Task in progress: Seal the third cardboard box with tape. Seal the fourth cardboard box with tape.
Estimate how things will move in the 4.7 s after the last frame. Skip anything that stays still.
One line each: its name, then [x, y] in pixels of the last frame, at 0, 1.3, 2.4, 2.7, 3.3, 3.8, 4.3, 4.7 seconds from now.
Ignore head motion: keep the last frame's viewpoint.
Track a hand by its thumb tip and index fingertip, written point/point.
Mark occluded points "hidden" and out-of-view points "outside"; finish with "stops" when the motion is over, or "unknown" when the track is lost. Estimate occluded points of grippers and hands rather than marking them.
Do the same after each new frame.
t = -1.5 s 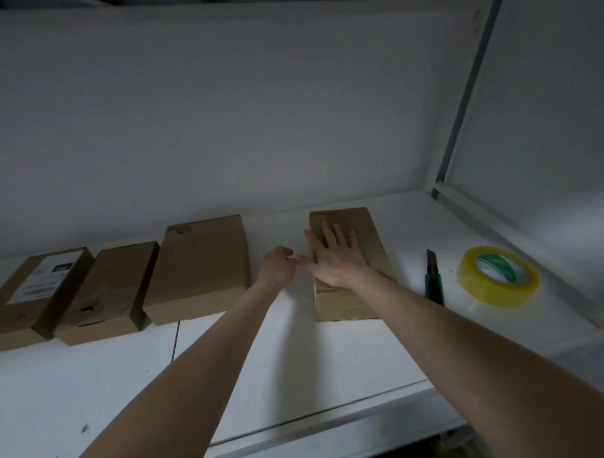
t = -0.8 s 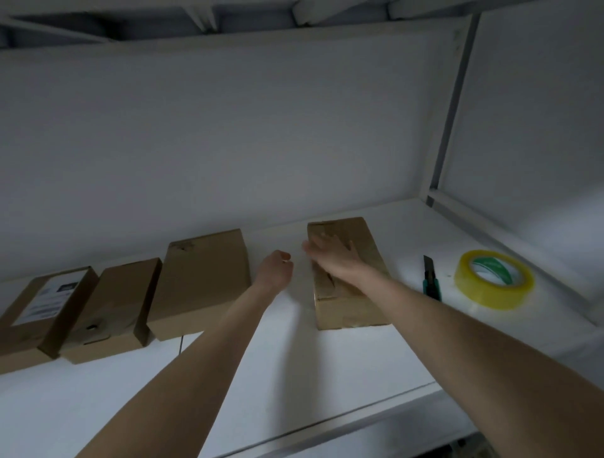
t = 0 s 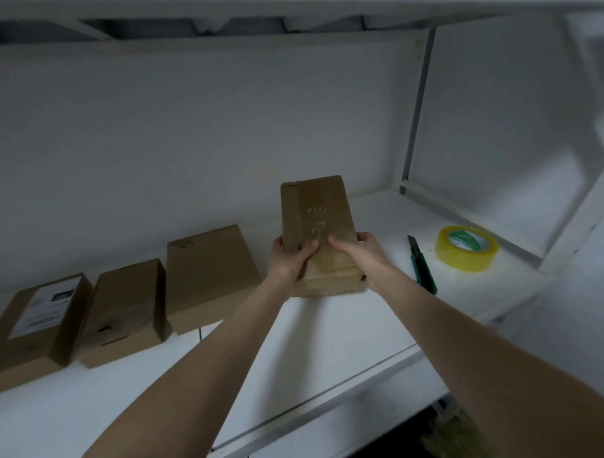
tall taped cardboard box: [319, 236] outside outside stops
wide flat cardboard box: [210, 276] [210, 276] [210, 276] [210, 276] [200, 277] [222, 273] [305, 276] [338, 283]
left hand: [320, 240]/[301, 238] outside outside outside [125, 301]/[135, 299] [191, 281]/[182, 275] [280, 286]/[269, 281] [298, 257]/[282, 255]
right hand: [326, 237]/[346, 237] outside outside outside [169, 291]/[191, 266] [233, 277]/[269, 258] [313, 262]/[344, 259] [355, 268]/[370, 249]

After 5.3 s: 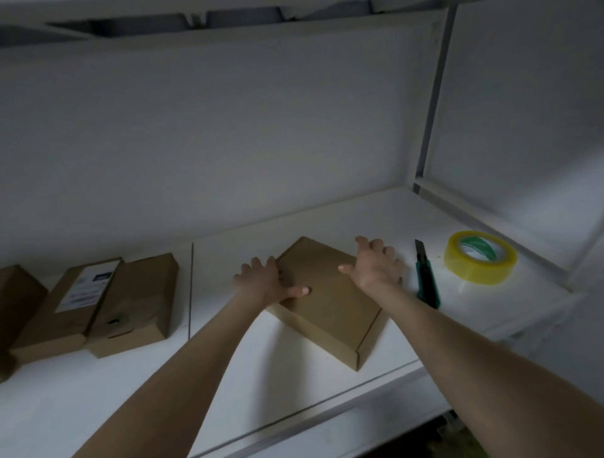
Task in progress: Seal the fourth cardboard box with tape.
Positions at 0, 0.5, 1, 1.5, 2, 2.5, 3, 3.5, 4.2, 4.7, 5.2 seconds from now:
wide flat cardboard box: [327, 298] [332, 288] [341, 290] [340, 289] [332, 303] [329, 306] stops
left hand: [307, 290]/[272, 264] [270, 294]/[280, 299] [274, 300]/[281, 293] [297, 306]/[287, 288] [270, 292]/[273, 275] [272, 283]/[278, 280] [280, 286]/[271, 294] [283, 283]/[264, 286] [283, 286]/[261, 287] [279, 284]/[257, 288] [275, 266]/[258, 288]
right hand: [342, 262]/[359, 237] [342, 267]/[376, 231] [330, 284]/[358, 252] [330, 284]/[358, 255] [307, 293]/[337, 254] stops

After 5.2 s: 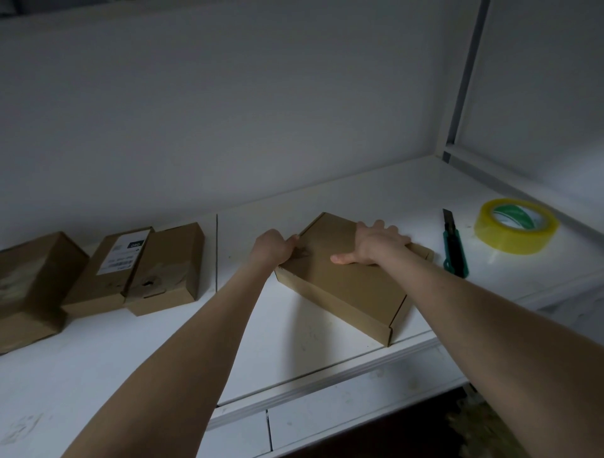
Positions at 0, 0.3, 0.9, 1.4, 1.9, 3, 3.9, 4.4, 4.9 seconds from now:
wide flat cardboard box: [350, 275] [352, 275] [350, 235] [344, 230] [347, 223] stops
green utility knife: [453, 246] [453, 246] [453, 246] [453, 246] [455, 245] [540, 197] [518, 228] [584, 259] [584, 259]
yellow tape roll: [515, 226] [515, 226] [515, 226] [515, 226] [515, 226] [513, 223] [459, 237] [468, 229] [495, 229]
left hand: [298, 234]/[281, 254] [340, 280]/[332, 226] [347, 254]/[327, 240] [295, 252]/[306, 236] [334, 220]/[330, 201] [494, 241]/[472, 211] [417, 240]/[419, 240] [429, 207]/[428, 212] [435, 185]/[435, 194]
right hand: [330, 260]/[363, 225] [345, 240]/[366, 221] [379, 227]/[408, 202] [375, 231]/[395, 218] [420, 232]/[438, 217] [535, 214]/[531, 212] [515, 242]/[525, 234] [451, 228]/[467, 234] [463, 211]/[487, 221]

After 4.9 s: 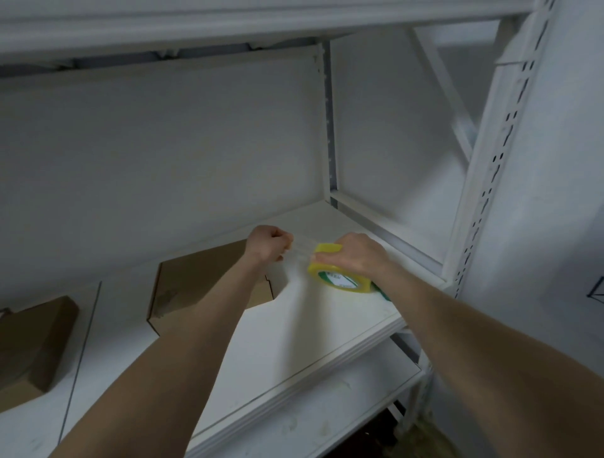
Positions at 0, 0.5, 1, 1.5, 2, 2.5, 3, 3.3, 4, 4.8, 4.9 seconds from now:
green utility knife: [382, 292] [382, 292] [382, 292] [382, 292] [382, 292] [382, 292] [373, 266] [377, 259] [337, 306] [319, 320] [318, 320]
yellow tape roll: [341, 268] [335, 271] [348, 279] [351, 261] [336, 263] [339, 268] stops
strip of clear tape: [302, 246] [293, 251] [298, 248] [293, 236] [286, 264] [288, 275] [292, 281] [290, 287] [290, 296] stops
left hand: [289, 235]/[289, 243] [270, 235]/[273, 240] [264, 225]/[264, 232] [256, 214]/[257, 220] [249, 253]/[252, 260] [258, 263]/[259, 271] [268, 272]/[261, 279] [264, 281]/[258, 286] [265, 289]/[263, 294] stops
right hand: [310, 256]/[337, 261] [319, 245]/[333, 257] [325, 252]/[339, 260] [323, 247]/[340, 248] [313, 262]/[326, 250] [315, 285]/[326, 267] [372, 280]/[381, 265] [374, 266]/[384, 264] [334, 287]/[337, 286] [328, 308]/[328, 299] [327, 308]/[326, 299]

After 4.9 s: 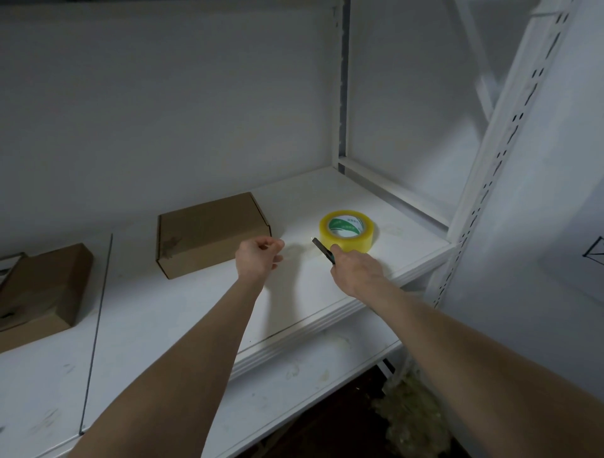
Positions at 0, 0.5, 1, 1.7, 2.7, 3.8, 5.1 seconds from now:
green utility knife: [338, 262] [343, 269] [345, 270] [346, 270] [332, 259] [348, 251] [375, 243]
strip of clear tape: [301, 248] [305, 245] [301, 247] [300, 249] [296, 250] [302, 237] [331, 222]
left hand: [280, 243]/[280, 245] [289, 239]/[290, 242] [280, 240]/[281, 243] [279, 240]/[279, 243] [277, 243]/[278, 246] [289, 227]/[287, 232] [316, 213]/[318, 216]
right hand: [339, 261]/[337, 253] [339, 257]/[336, 251] [341, 255]/[335, 253] [340, 256]/[335, 257] [338, 255]/[334, 250] [344, 233]/[329, 225] [369, 236]/[364, 217]

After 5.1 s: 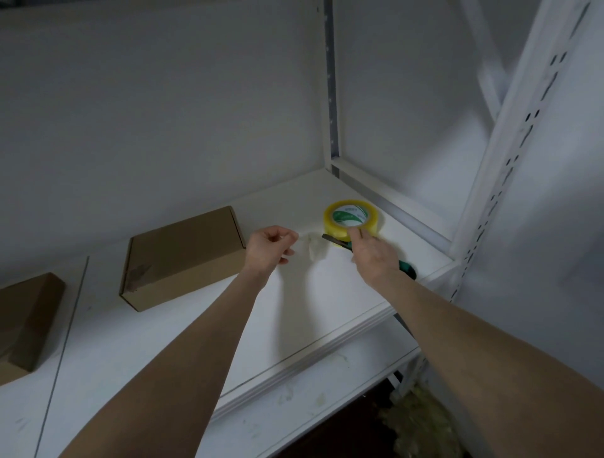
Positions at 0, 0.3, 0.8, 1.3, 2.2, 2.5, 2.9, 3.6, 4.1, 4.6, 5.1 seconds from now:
wide flat cardboard box: [183, 257] [183, 257] [183, 257] [183, 257] [183, 257] [183, 257] [183, 257] [183, 257] [183, 257] [183, 257] [203, 264]
green utility knife: [370, 256] [370, 254] [364, 254] [364, 254] [386, 252] [386, 252] [386, 252] [386, 252] [386, 252] hidden hidden
strip of clear tape: [311, 245] [311, 242] [303, 245] [302, 240] [188, 230] [136, 239] [116, 232] [125, 243] [133, 247] [148, 229] [164, 226]
left hand: [295, 234]/[296, 238] [294, 230]/[295, 234] [289, 233]/[289, 236] [284, 227]/[285, 231] [163, 225]/[165, 228] [122, 221]/[121, 225] [96, 216]/[99, 218] [104, 252]/[104, 259] [108, 250]/[105, 262] [119, 246]/[117, 242] [163, 285]/[170, 267]
right hand: [360, 254]/[354, 232] [353, 255]/[359, 232] [361, 256]/[358, 238] [357, 252]/[356, 229] [227, 223]/[232, 223] [164, 211]/[190, 223] [137, 210]/[152, 236] [136, 237]/[144, 242] [149, 239]/[167, 243] [170, 203]/[172, 211] [201, 199]/[202, 207]

